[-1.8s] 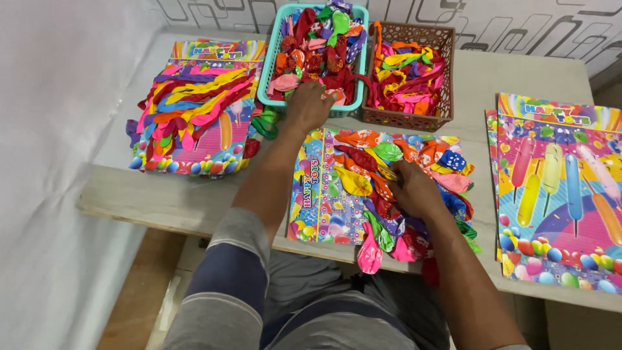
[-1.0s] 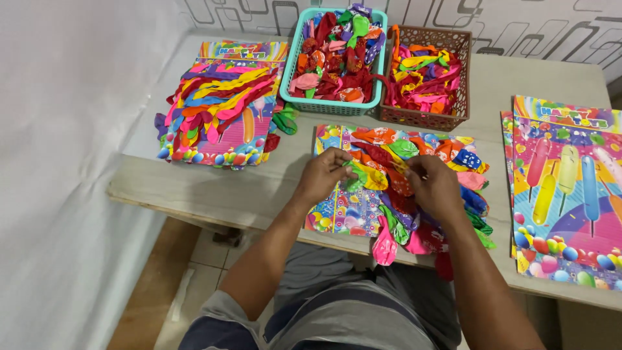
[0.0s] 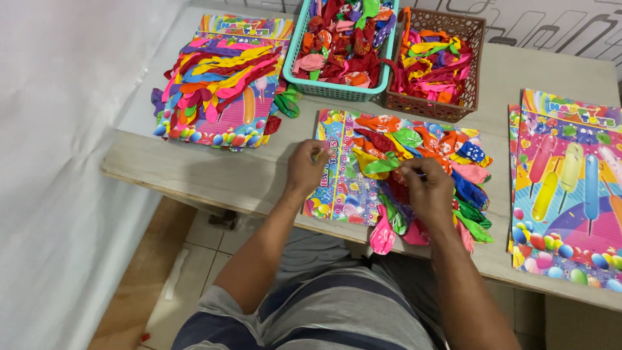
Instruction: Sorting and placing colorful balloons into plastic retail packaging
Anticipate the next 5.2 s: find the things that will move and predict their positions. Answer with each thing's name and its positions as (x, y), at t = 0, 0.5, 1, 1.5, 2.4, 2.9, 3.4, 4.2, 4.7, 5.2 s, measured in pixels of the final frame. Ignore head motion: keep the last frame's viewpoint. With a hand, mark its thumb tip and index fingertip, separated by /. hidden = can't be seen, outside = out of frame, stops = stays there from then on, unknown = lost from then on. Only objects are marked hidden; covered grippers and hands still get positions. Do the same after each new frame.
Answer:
light pink balloon: (310, 63) (310, 63) (310, 63) (310, 63) (315, 62) (308, 84) (352, 166) (370, 188) (359, 186) (426, 157)
thin wooden stick: (413, 174) hidden hidden hidden (413, 158) (410, 158) (410, 162) hidden hidden (447, 170)
left hand: (335, 151)/(326, 147) (335, 151)/(327, 134) (332, 156)/(330, 134) (328, 156)/(329, 134) (336, 90)/(322, 78) (322, 105)/(311, 91) (349, 176)/(349, 167) (345, 195)/(345, 190) (347, 194)/(345, 189) (324, 159)/(306, 146)
right hand: (404, 167)/(404, 163) (381, 168)/(380, 165) (369, 164)/(368, 163) (388, 170)/(388, 165) (413, 167)/(413, 162) (411, 168)/(411, 163) (411, 170)/(411, 164) (388, 189)/(386, 180) (367, 197)/(364, 193) (433, 161)/(434, 157)

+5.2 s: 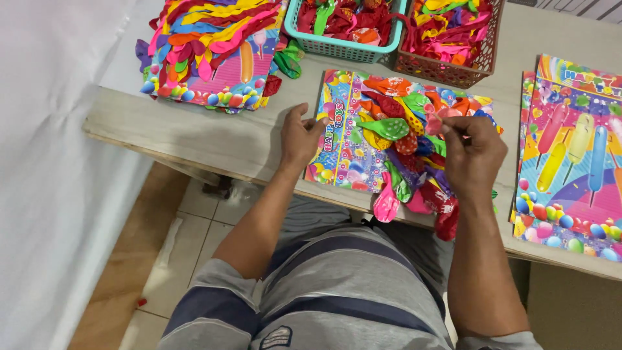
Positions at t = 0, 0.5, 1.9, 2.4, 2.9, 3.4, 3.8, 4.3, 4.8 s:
light pink balloon: (437, 121) (370, 137) (379, 143) (386, 138) stops
dark red balloon: hidden hidden hidden hidden hidden hidden (344, 37) (350, 79) (373, 111)
thin wooden stick: (460, 135) hidden hidden (419, 130) (420, 135) (422, 137) (421, 134) (389, 133) (391, 108)
left hand: (327, 123)/(307, 109) (335, 133)/(329, 107) (333, 138)/(331, 111) (321, 120)/(316, 100) (343, 70)/(332, 56) (362, 43)/(339, 22) (327, 31)/(329, 25) (346, 70)/(341, 64) (362, 107)/(359, 103)
right hand: (445, 125)/(447, 121) (376, 141)/(380, 142) (389, 148)/(390, 139) (422, 136)/(424, 126) (420, 141)/(420, 133) (422, 142)/(423, 133) (425, 141)/(424, 133) (388, 136)/(389, 126) (397, 114)/(396, 103)

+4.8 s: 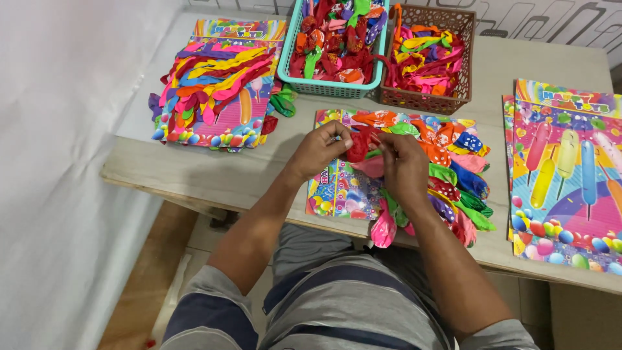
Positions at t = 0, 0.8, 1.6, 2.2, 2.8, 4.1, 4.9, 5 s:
dark red balloon: (361, 144) (350, 165) (373, 142) (369, 158) (413, 145) hidden (364, 174) (366, 175)
thin wooden stick: (376, 140) (390, 143) (388, 144) (375, 146) hidden hidden hidden (382, 168)
left hand: (350, 141)/(348, 138) (353, 154)/(354, 151) (365, 128)/(364, 126) (368, 139)/(368, 137) (326, 138)/(315, 141) (343, 162)/(343, 139) (330, 159)/(330, 140) (330, 161)/(331, 141)
right hand: (382, 145)/(380, 136) (395, 148)/(394, 140) (391, 151)/(392, 139) (380, 153)/(380, 144) (425, 145)/(426, 137) (365, 176)/(363, 179) (379, 181)/(383, 173) (384, 175)/(390, 167)

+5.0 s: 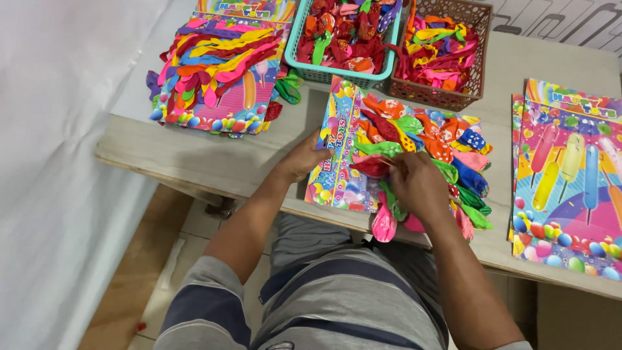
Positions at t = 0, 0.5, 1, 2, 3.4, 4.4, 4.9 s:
bright pink balloon: hidden hidden hidden hidden (335, 47) (356, 140) (364, 140)
thin wooden stick: (388, 161) (394, 157) (400, 154) (409, 154) (409, 155) (353, 161) (353, 163)
left hand: (335, 151)/(336, 130) (337, 151)/(337, 132) (332, 153)/(325, 136) (325, 119)/(316, 104) (330, 41)/(322, 36) (369, 123)/(371, 113) (371, 123)/(369, 125)
right hand: (390, 168)/(395, 160) (384, 179)/(385, 169) (403, 169)/(404, 157) (411, 161)/(415, 151) (414, 157)/(416, 156) (360, 168)/(357, 161) (361, 171)/(357, 164)

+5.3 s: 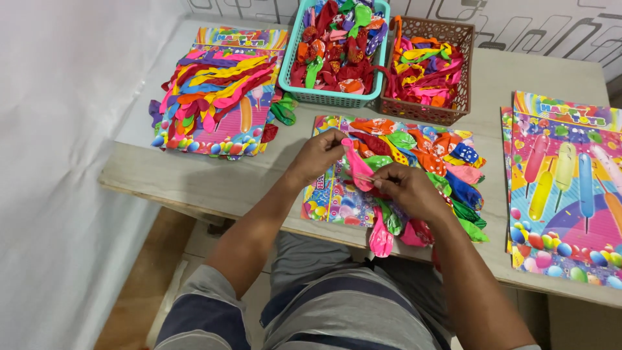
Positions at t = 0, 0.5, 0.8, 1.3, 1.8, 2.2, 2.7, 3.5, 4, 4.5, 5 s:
bright pink balloon: (359, 169) (370, 173) (365, 171) (367, 172) (377, 180) (358, 188) stops
thin wooden stick: (365, 179) hidden hidden hidden hidden hidden hidden hidden hidden (405, 168) (388, 181)
left hand: (345, 148)/(347, 144) (352, 161)/(356, 152) (353, 162)/(358, 153) (344, 161)/(349, 152) (307, 146)/(299, 148) (323, 179)/(322, 158) (332, 185)/(330, 150) (319, 184)/(317, 156) (314, 184)/(317, 159) (312, 152)/(303, 137) (370, 76)/(363, 67)
right hand: (374, 184)/(372, 182) (386, 175)/(387, 165) (376, 174)/(379, 166) (377, 175)/(379, 170) (403, 185)/(401, 177) (368, 195)/(369, 196) (354, 193)/(355, 193) (374, 196)/(373, 177) (377, 193)/(374, 182) (409, 174)/(408, 166) (394, 186)/(390, 178)

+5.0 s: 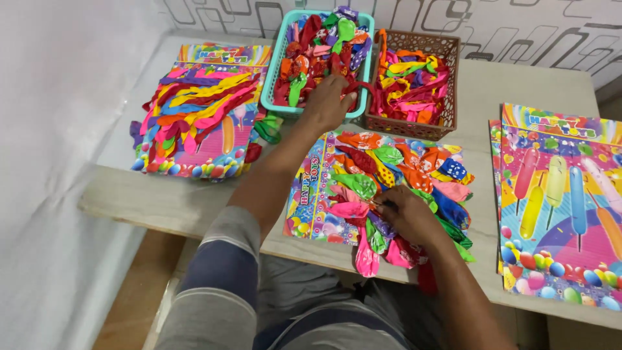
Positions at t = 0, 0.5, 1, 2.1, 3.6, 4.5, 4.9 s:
purple printed balloon: hidden hidden (350, 142) (361, 198) (369, 198) (344, 214) (335, 221)
thin wooden stick: (374, 203) (380, 204) (385, 184) (392, 188) (391, 203) hidden hidden
left hand: (354, 96)/(347, 86) (352, 83)/(358, 75) (332, 142)/(344, 134) (333, 200)/(339, 193) (296, 181)/(289, 182) (311, 206)/(310, 182) (308, 202)/(307, 179)
right hand: (380, 210)/(377, 200) (381, 210)/(377, 202) (382, 190)/(386, 171) (383, 199)/(388, 195) (378, 201)/(378, 197) (340, 222)/(342, 223) (341, 229)/(343, 222)

